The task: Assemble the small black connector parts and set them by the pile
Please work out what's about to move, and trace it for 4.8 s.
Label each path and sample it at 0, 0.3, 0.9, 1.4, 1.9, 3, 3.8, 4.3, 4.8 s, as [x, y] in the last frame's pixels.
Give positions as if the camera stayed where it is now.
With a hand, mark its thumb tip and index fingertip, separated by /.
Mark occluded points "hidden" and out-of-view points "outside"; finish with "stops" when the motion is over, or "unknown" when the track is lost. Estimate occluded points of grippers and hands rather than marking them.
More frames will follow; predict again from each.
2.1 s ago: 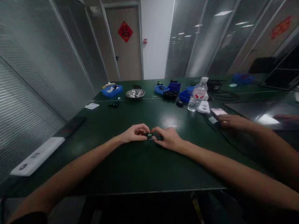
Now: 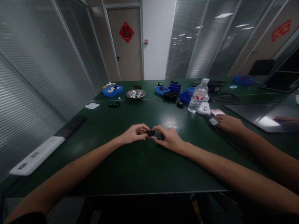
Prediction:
right hand: [155, 139]/[153, 131] [155, 139]/[153, 132] [155, 139]/[153, 132] [154, 139]/[152, 132] [155, 140]/[153, 134] [154, 140]/[152, 134] [153, 142]/[152, 136] [157, 139]/[158, 137] [157, 138]/[157, 138]

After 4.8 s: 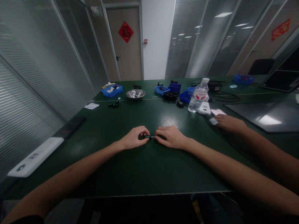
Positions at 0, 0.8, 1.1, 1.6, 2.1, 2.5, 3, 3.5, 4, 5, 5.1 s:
left hand: [149, 140]/[149, 138] [148, 140]/[149, 138] [149, 140]/[149, 138] [149, 140]/[150, 137] [148, 140]/[152, 137] [149, 141]/[153, 139] [149, 139]/[151, 137] [146, 137]/[150, 135] stops

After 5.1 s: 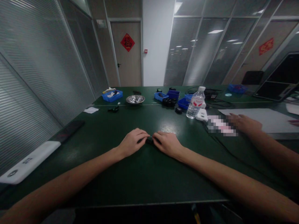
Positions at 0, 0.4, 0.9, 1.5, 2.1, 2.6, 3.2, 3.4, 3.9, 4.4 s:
small black plastic housing: [149, 141] [150, 142] [149, 142] [149, 142] [148, 142] [121, 119] [109, 119] [104, 118] stops
small black-handled screwdriver: [156, 140] [157, 138] [160, 137] [161, 136] [160, 136] [160, 136] [161, 136] [161, 135] stops
left hand: [146, 140]/[151, 137] [148, 141]/[152, 138] [147, 138]/[151, 137] [142, 137]/[145, 131] [149, 147]/[152, 143] [124, 121]/[123, 119] [115, 118]/[113, 111] [141, 131]/[141, 126] [149, 137]/[150, 132] [149, 137]/[150, 137]
right hand: [154, 140]/[154, 140] [155, 139]/[154, 138] [157, 136]/[156, 136] [157, 137]/[157, 134] [157, 137]/[157, 134] [157, 137]/[157, 134] [158, 136]/[157, 134] [159, 135]/[158, 133] stops

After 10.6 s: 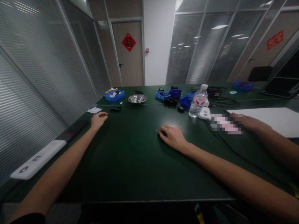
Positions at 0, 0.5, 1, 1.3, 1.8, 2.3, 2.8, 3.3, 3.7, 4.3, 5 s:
small black plastic housing: hidden hidden hidden [106, 118] [106, 118] [107, 119] [107, 119] [149, 142] [152, 144] [150, 142] [151, 142]
small black-handled screwdriver: [163, 133] [164, 133] [163, 133] [163, 133] [163, 133] [163, 133] [164, 132] [163, 133] [163, 133] [163, 141] [162, 140]
left hand: [107, 117]/[107, 115] [106, 115]/[107, 113] [105, 117]/[106, 117] [105, 116]/[106, 116] [107, 117]/[106, 117] [107, 118]/[106, 118] [108, 118]/[107, 118] [149, 144]/[149, 142] [153, 149]/[155, 143] [152, 145]/[151, 143] [152, 144]/[151, 143]
right hand: [160, 134]/[160, 133] [160, 133]/[160, 133] [160, 133]/[160, 133] [160, 133]/[160, 133] [160, 133]/[160, 133] [160, 133]/[160, 133] [160, 133]/[160, 133] [160, 134]/[160, 132] [160, 134]/[160, 133] [160, 142]/[160, 142] [160, 142]/[159, 141]

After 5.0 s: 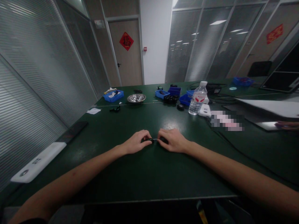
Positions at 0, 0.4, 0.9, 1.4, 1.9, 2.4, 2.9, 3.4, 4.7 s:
small black plastic housing: [150, 141] [152, 141] [153, 140] [151, 142] [151, 142] [151, 142] [151, 142] [151, 140] [107, 118]
left hand: [152, 143]/[151, 142] [153, 144]/[152, 143] [153, 143]/[155, 139] [149, 135]/[152, 137] [146, 135]/[150, 136] [147, 135]/[148, 137] [144, 133]/[148, 132] [151, 142]/[152, 140] [148, 139]/[149, 135]

